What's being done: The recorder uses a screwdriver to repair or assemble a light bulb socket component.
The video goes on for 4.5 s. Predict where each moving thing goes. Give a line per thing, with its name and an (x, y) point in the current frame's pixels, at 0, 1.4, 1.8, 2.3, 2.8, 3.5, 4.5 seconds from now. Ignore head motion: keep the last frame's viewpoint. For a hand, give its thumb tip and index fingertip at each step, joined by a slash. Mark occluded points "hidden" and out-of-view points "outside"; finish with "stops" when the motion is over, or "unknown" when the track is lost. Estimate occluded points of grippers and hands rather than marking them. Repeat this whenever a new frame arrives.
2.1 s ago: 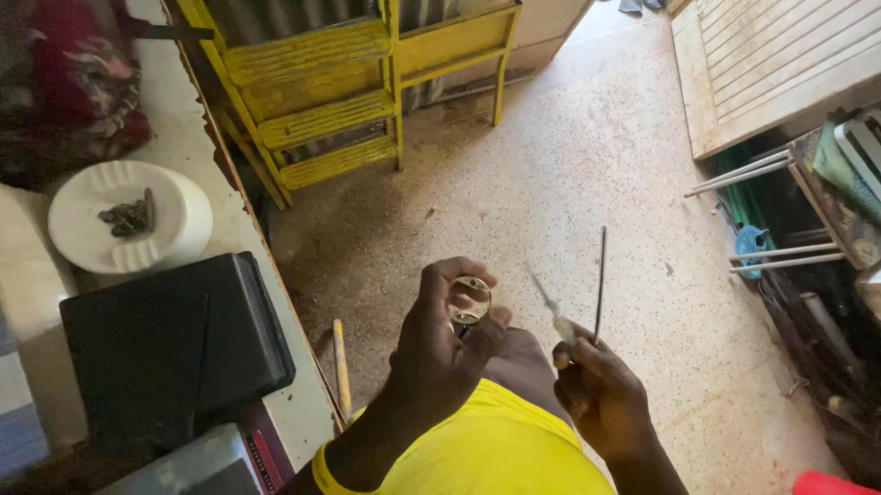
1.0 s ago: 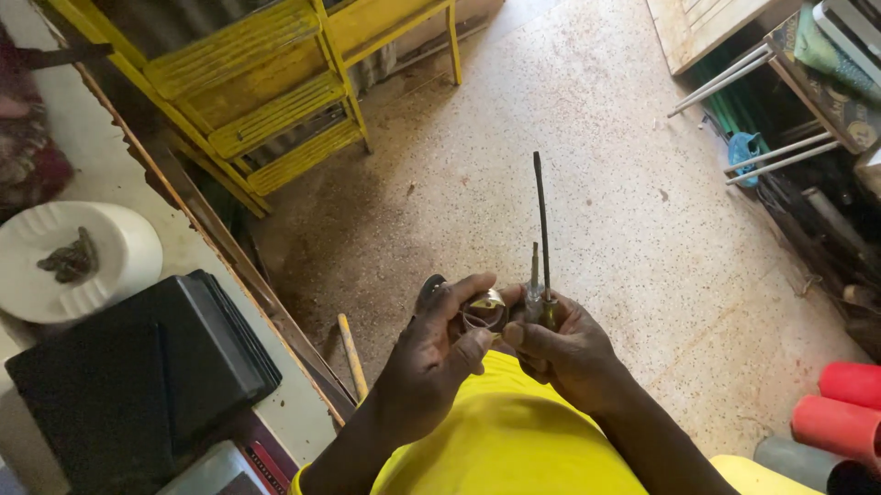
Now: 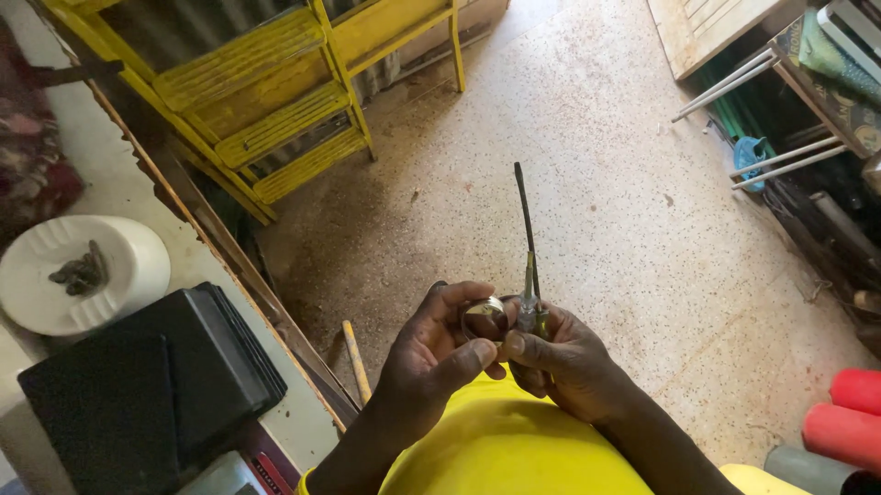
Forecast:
small clear-handled tester screwdriver: (529, 302) (520, 298) (510, 291) (511, 298) (520, 286) (515, 298) (514, 301)
left hand: (483, 349)/(488, 296) (472, 315)/(485, 297) (482, 326)/(492, 306) (464, 310)/(483, 296) (472, 332)/(477, 290) (473, 340)/(474, 294) (474, 343)/(477, 296)
right hand: (515, 338)/(502, 326) (519, 316)/(507, 318) (512, 308)/(501, 316) (516, 313)/(492, 325) (520, 309)/(492, 314) (509, 330)/(496, 326) (502, 340)/(492, 321)

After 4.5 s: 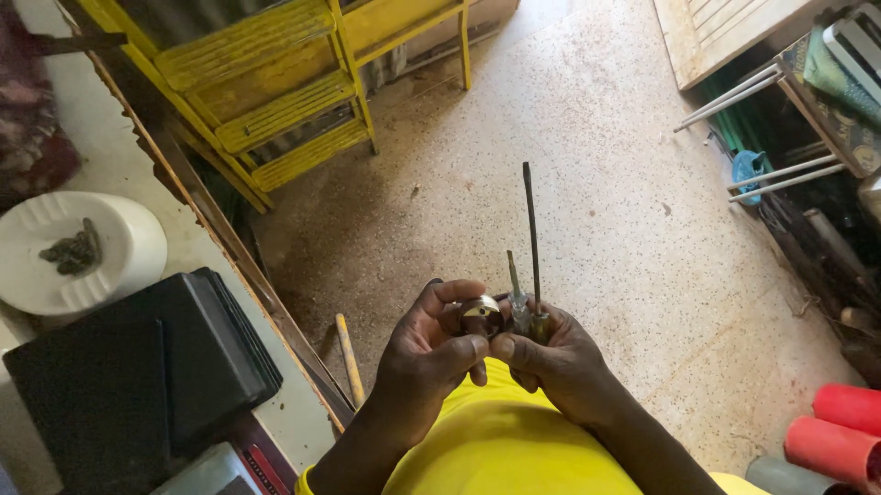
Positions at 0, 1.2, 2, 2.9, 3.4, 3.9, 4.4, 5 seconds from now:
threaded metal bulb socket shell: (482, 316) (488, 305) (468, 344) (464, 333) (463, 335) (456, 332) (449, 336) (444, 331)
long dark flathead screwdriver: (534, 258) (538, 251) (526, 259) (566, 247) (561, 245) (583, 252) (590, 249) (594, 251)
left hand: (477, 342)/(481, 294) (502, 348)/(484, 272) (505, 345)/(479, 323) (505, 340)/(484, 308) (498, 341)/(482, 306) (493, 340)/(474, 308) (492, 339)/(467, 319) (491, 336)/(461, 311)
right hand: (504, 340)/(494, 320) (515, 321)/(490, 317) (511, 323)/(498, 334) (540, 320)/(532, 311) (539, 324)/(527, 307) (537, 334)/(530, 316) (541, 329)/(536, 306) (539, 336)/(543, 309)

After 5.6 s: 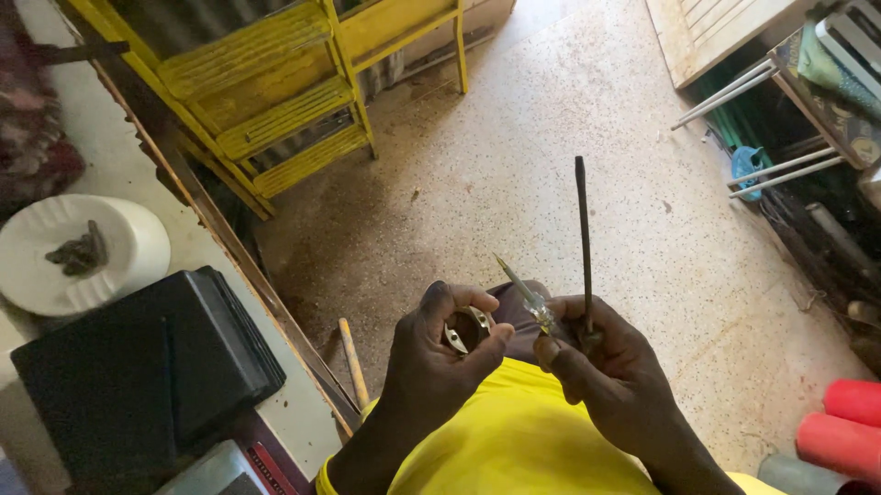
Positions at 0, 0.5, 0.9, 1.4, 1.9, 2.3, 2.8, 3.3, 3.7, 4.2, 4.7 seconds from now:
threaded metal bulb socket shell: (467, 330) (495, 347) (493, 351) (488, 349) (482, 348) (467, 321) (458, 294) (454, 285) (467, 295) (466, 298) (473, 302)
long dark flathead screwdriver: (586, 258) (551, 264) (544, 262) (546, 261) (546, 267) (570, 236) (590, 272) (569, 279) (553, 278) (535, 272) (529, 268)
small clear-handled tester screwdriver: (535, 305) (530, 317) (526, 315) (527, 320) (522, 320) (544, 284) (550, 320) (520, 342) (523, 331) stops
left hand: (504, 334)/(486, 308) (525, 355)/(499, 255) (522, 355)/(499, 258) (520, 354)/(496, 260) (514, 355)/(486, 260) (504, 351)/(477, 262) (430, 274)/(472, 275) (427, 263)/(460, 268) (444, 271)/(464, 288) (447, 277)/(459, 290) (455, 278)/(462, 288)
right hand: (549, 344)/(543, 324) (526, 355)/(520, 330) (524, 349)/(517, 348) (525, 347)/(513, 340) (525, 346)/(515, 343) (546, 314)/(528, 306) (566, 358)/(565, 331) (536, 369)/(543, 363) (530, 350)/(542, 351) (523, 352)/(540, 345) (510, 350)/(537, 335)

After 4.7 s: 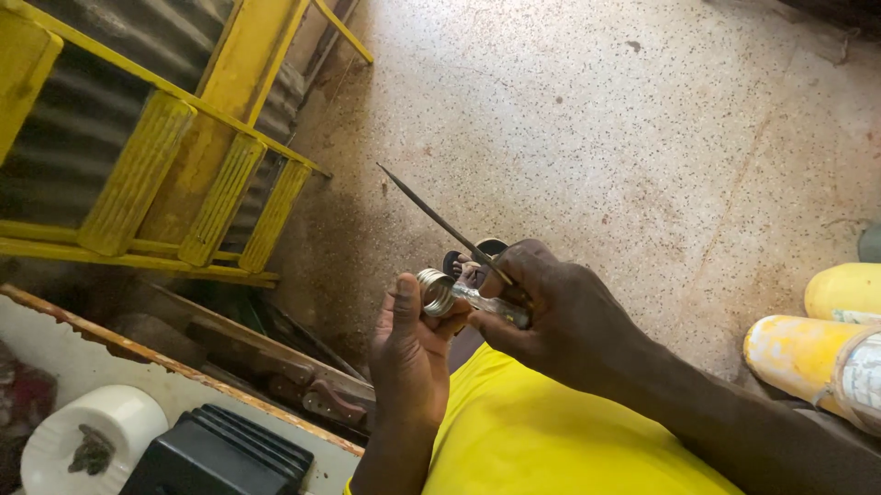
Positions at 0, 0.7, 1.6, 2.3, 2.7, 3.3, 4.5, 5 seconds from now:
threaded metal bulb socket shell: (435, 293) (418, 285) (438, 291) (466, 314) (438, 306) (440, 302) (481, 274) (486, 275)
long dark flathead screwdriver: (457, 238) (467, 228) (487, 211) (459, 214) (459, 225) (462, 221) (472, 211) (472, 215)
small clear-handled tester screwdriver: (479, 300) (475, 293) (474, 287) (476, 294) (476, 297) (509, 265) (561, 250) (558, 246)
left hand: (400, 285)/(423, 283) (379, 282)/(416, 280) (453, 312)/(398, 278) (507, 331)/(452, 286) (470, 323)/(418, 289) (487, 319)/(430, 281) (195, 359)/(214, 338) (155, 414)/(157, 417)
right hand: (479, 325)/(502, 294) (487, 315)/(505, 296) (495, 289)/(495, 285) (476, 286)/(459, 277) (488, 277)/(477, 290) (510, 289)/(478, 294) (492, 276)/(506, 266) (495, 276)/(509, 267)

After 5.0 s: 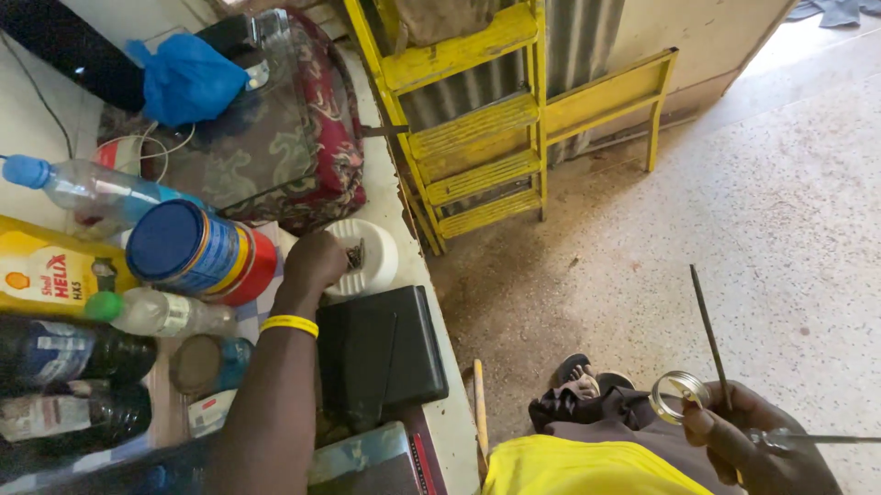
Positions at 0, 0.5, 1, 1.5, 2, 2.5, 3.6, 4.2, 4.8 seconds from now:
threaded metal bulb socket shell: (679, 397) (678, 397) (680, 398) (676, 392) (703, 404) (730, 417) (722, 366) (710, 426) (694, 425)
long dark flathead screwdriver: (713, 346) (708, 347) (710, 349) (705, 344) (729, 357) (749, 370) (687, 285) hidden hidden
small clear-handled tester screwdriver: (782, 439) (773, 437) (777, 439) (768, 433) (799, 454) (816, 474) (782, 381) (492, 450) (573, 389)
small metal contact piece: hidden hidden hidden hidden (663, 397) (706, 415) hidden hidden hidden
left hand: (340, 256)/(336, 258) (354, 268)/(339, 259) (338, 254)/(332, 251) (339, 237)/(338, 227) (646, 401)/(658, 389) (693, 420)/(698, 405) (659, 356)/(663, 341) (678, 415)/(677, 403) (667, 410)/(665, 400)
right hand: (695, 407)/(703, 410) (687, 405)/(696, 417) (690, 408)/(693, 416) (685, 404)/(688, 410) (722, 428)/(708, 421) (742, 438)/(732, 429) (719, 389)/(713, 372) (527, 369)/(524, 366) (674, 415)/(661, 413)

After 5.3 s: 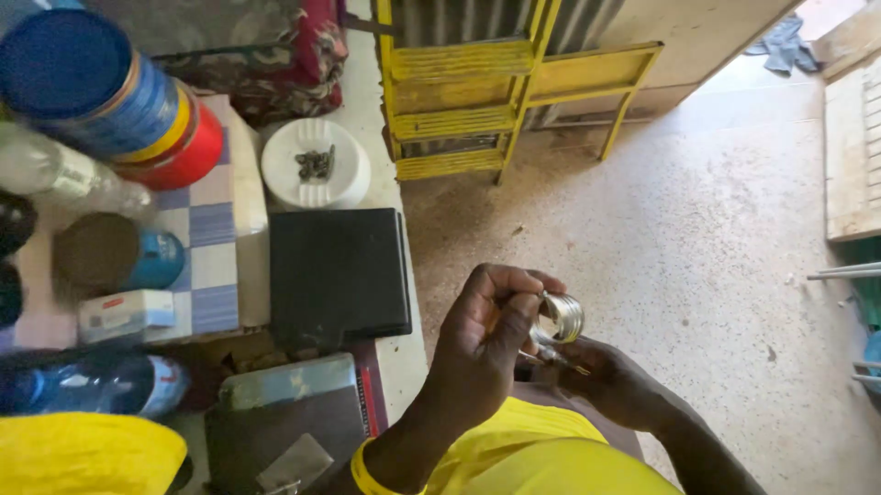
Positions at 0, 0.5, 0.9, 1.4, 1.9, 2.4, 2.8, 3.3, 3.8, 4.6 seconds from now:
threaded metal bulb socket shell: (556, 318) (629, 357) (547, 327) (600, 363) (624, 357) (633, 365) (630, 370) (630, 381) (637, 432) (627, 421)
long dark flathead screwdriver: hidden (365, 413) (328, 449) hidden hidden hidden hidden hidden hidden hidden
small clear-handled tester screwdriver: (548, 355) (323, 429) (470, 393) (620, 356) (666, 362) (683, 365) (681, 367) (687, 366) (658, 374) (654, 375)
small metal contact piece: hidden hidden hidden hidden (615, 355) (633, 368) (627, 369) (631, 373) (643, 375) hidden
left hand: (528, 303)/(535, 295) (595, 336)/(596, 340) (523, 313)/(526, 301) (587, 345)/(590, 341) (607, 362)/(611, 336) (624, 377)/(634, 336) (621, 378)/(622, 345) (617, 384)/(625, 348) (628, 379)/(637, 353) (628, 377)/(642, 366)
right hand: (557, 369)/(545, 353) (561, 323)/(560, 303) (602, 289)/(596, 272) (613, 374)/(605, 377) (650, 380)/(633, 370) (672, 385)/(655, 376) (670, 382)/(653, 373) (669, 381)/(659, 364) (644, 387)/(624, 384) (633, 385)/(628, 376)

